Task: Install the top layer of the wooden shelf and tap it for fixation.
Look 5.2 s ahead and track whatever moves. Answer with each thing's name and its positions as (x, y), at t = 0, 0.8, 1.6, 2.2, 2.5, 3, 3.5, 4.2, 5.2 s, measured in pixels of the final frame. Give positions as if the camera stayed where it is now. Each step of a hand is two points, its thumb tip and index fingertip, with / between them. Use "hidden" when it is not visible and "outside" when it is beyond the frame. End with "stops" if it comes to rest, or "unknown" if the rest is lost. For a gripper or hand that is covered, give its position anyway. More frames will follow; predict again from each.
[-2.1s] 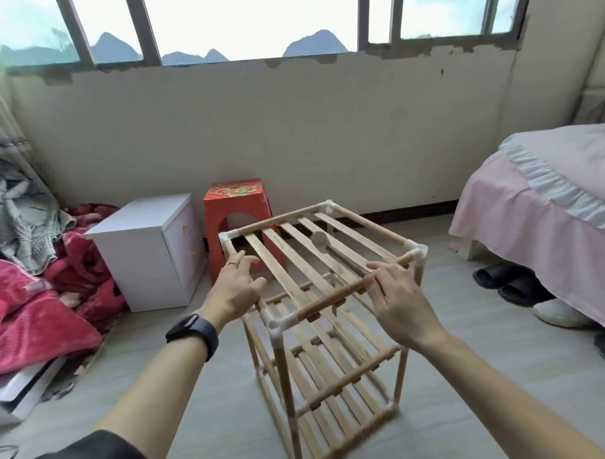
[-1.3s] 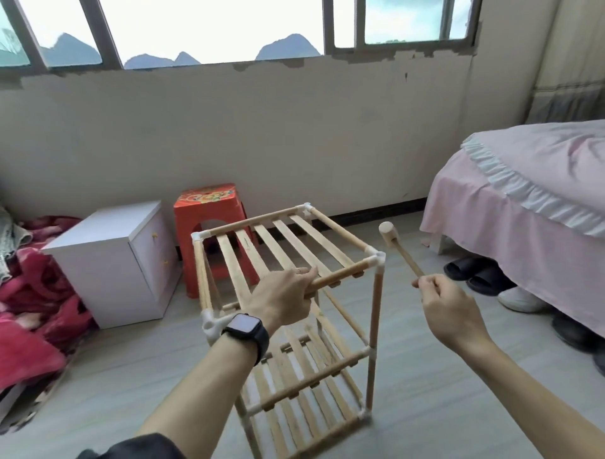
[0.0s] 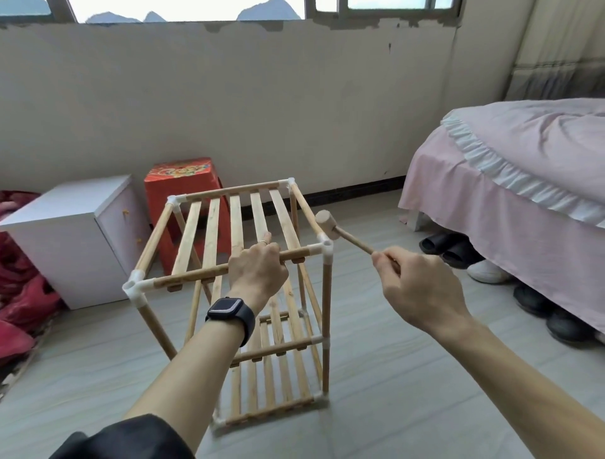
small wooden mallet: (346, 236) (353, 238) (294, 224) (369, 222) (358, 211) (348, 204) (350, 207) (339, 229) (381, 255)
left hand: (274, 254)/(279, 255) (301, 255)/(280, 267) (229, 250)/(218, 275) (241, 258)/(257, 255) (255, 256)/(258, 240) (273, 247)/(266, 238) (272, 242)/(264, 240) (269, 255)/(254, 273) (321, 254)/(312, 263)
right hand: (378, 252)/(383, 271) (381, 255)/(378, 278) (313, 246)/(308, 261) (380, 243)/(370, 254) (376, 236)/(366, 250) (367, 231)/(362, 245) (368, 236)/(364, 251) (322, 241)/(319, 260) (363, 267)/(360, 280)

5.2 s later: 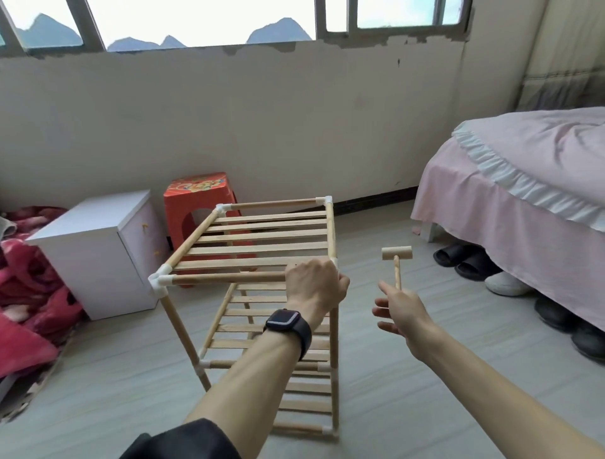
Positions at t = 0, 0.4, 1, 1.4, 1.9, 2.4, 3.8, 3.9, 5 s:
three-tier wooden shelf: (269, 317) (286, 299) (312, 304) (312, 321) (323, 324) (329, 320) (326, 318) (326, 320) (337, 322)
small wooden mallet: (397, 268) (372, 276) (366, 272) (337, 296) (325, 294) (240, 339) (259, 330) (259, 328) (364, 332)
left hand: (337, 267)/(329, 275) (316, 217)/(305, 233) (226, 266)/(232, 283) (218, 330)/(222, 345) (246, 345)/(242, 365) (243, 375)/(238, 382) (263, 363)/(252, 370) (264, 364)/(251, 368) (279, 352)/(268, 365)
right hand: (379, 279)/(376, 292) (348, 294)/(367, 318) (360, 294)/(373, 309) (337, 323)/(355, 326) (335, 313)/(349, 327) (262, 344)/(277, 364) (276, 358)/(290, 353) (276, 357)/(290, 353) (390, 346)/(397, 372)

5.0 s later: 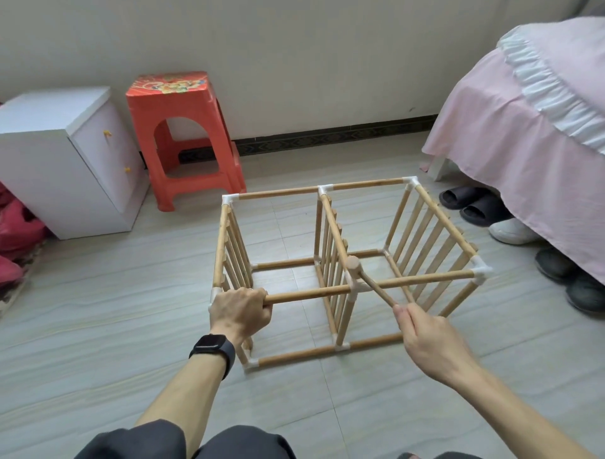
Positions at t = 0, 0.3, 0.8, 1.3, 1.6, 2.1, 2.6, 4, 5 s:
three-tier wooden shelf: (336, 265) (337, 265) (336, 264) (333, 267) (329, 268) (338, 265) (333, 273) (322, 296) (317, 289)
small wooden mallet: (371, 282) (378, 276) (381, 267) (369, 293) (446, 286) (509, 304) (498, 335) (492, 313) (466, 241)
left hand: (266, 294)/(254, 306) (266, 291)/(252, 304) (266, 289)/(252, 306) (262, 289)/(250, 303) (247, 287)/(241, 295) (384, 288)/(369, 292) (357, 297)/(344, 307) (356, 288)/(348, 286) (317, 284)/(317, 237)
right hand: (400, 301)/(404, 329) (412, 301)/(411, 332) (411, 297)/(407, 327) (396, 309)/(403, 342) (458, 316)/(452, 345) (526, 332)/(501, 347) (527, 372)/(500, 380) (504, 345)/(483, 346) (481, 255)/(463, 259)

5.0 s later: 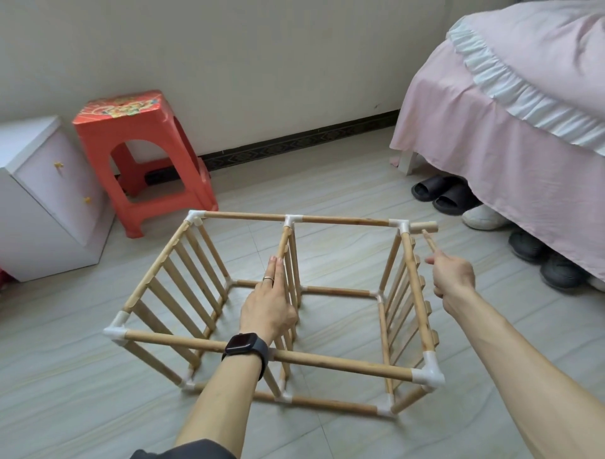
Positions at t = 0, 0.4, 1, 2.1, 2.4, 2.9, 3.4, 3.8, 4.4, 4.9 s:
three-tier wooden shelf: (284, 308) (284, 311) (300, 328) (300, 323) (300, 323) (302, 323) (300, 318) (297, 326) (300, 298) (301, 311)
small wooden mallet: (429, 238) (428, 234) (311, 217) (316, 220) (314, 204) (312, 201) (350, 279) (351, 294) (349, 160) (334, 195)
left hand: (283, 302)/(278, 254) (281, 306)/(278, 254) (306, 331)/(297, 272) (308, 328)/(296, 272) (308, 327)/(296, 271) (307, 326)/(296, 270) (309, 319)/(299, 272) (293, 362)/(273, 365) (301, 212)/(287, 219) (305, 239)/(290, 244)
right hand: (445, 252)/(429, 257) (439, 251)/(421, 257) (330, 243)/(338, 259) (337, 233)/(344, 246) (335, 231)/(342, 243) (331, 230)/(338, 241) (368, 311)/(366, 334) (369, 329)/(374, 349) (361, 184)/(368, 200) (351, 215)/(355, 229)

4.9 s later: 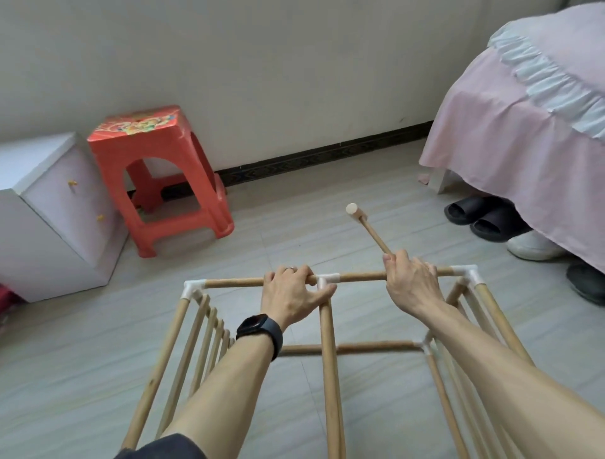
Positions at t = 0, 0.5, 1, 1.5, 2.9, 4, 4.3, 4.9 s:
three-tier wooden shelf: (329, 374) (336, 415) (334, 417) (334, 415) (331, 415) (331, 364) (337, 392) (332, 362)
small wooden mallet: (369, 228) (335, 287) (341, 252) (335, 282) (517, 249) (547, 371) outside (600, 451)
left hand: (334, 282)/(315, 285) (329, 349)/(324, 348) (325, 355)/(323, 345) (324, 355)/(323, 346) (323, 353)/(322, 346) (360, 325)/(345, 317) (434, 428)/(390, 435) (427, 383)/(402, 366)
right hand: (390, 253)/(394, 269) (368, 306)/(375, 323) (370, 297)/(377, 312) (373, 304)/(383, 323) (539, 300)/(532, 321) (600, 442)/outside outside outside

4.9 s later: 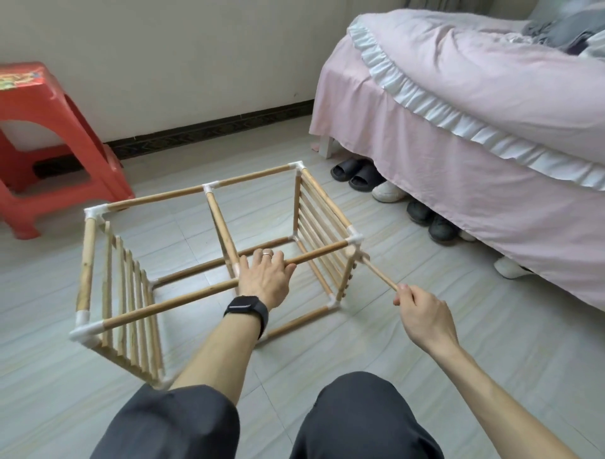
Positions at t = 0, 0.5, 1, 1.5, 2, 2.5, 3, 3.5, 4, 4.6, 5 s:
three-tier wooden shelf: (229, 265) (230, 263) (235, 257) (224, 262) (217, 263) (212, 266) (234, 255) (239, 249) (242, 253) (246, 246) (228, 236)
small wooden mallet: (374, 270) (265, 253) (275, 248) (151, 236) (111, 303) (125, 299) (305, 344) (307, 342) (307, 343) (382, 256) (370, 147)
left hand: (293, 263)/(280, 261) (194, 296)/(187, 303) (213, 284)/(207, 288) (143, 323)/(87, 307) (107, 335)/(116, 337) (118, 337)/(94, 308) (222, 309)/(221, 280) (216, 300)/(219, 277) (230, 302)/(219, 279) (321, 246)/(289, 262) (278, 218)/(255, 245)
right hand: (402, 282)/(394, 305) (300, 280)/(307, 306) (308, 270)/(322, 300) (194, 246)/(215, 270) (153, 301)/(194, 316) (168, 284)/(199, 308) (316, 329)/(319, 327) (315, 327)/(318, 330) (325, 335)/(330, 345) (381, 273)/(367, 282) (364, 182)/(353, 192)

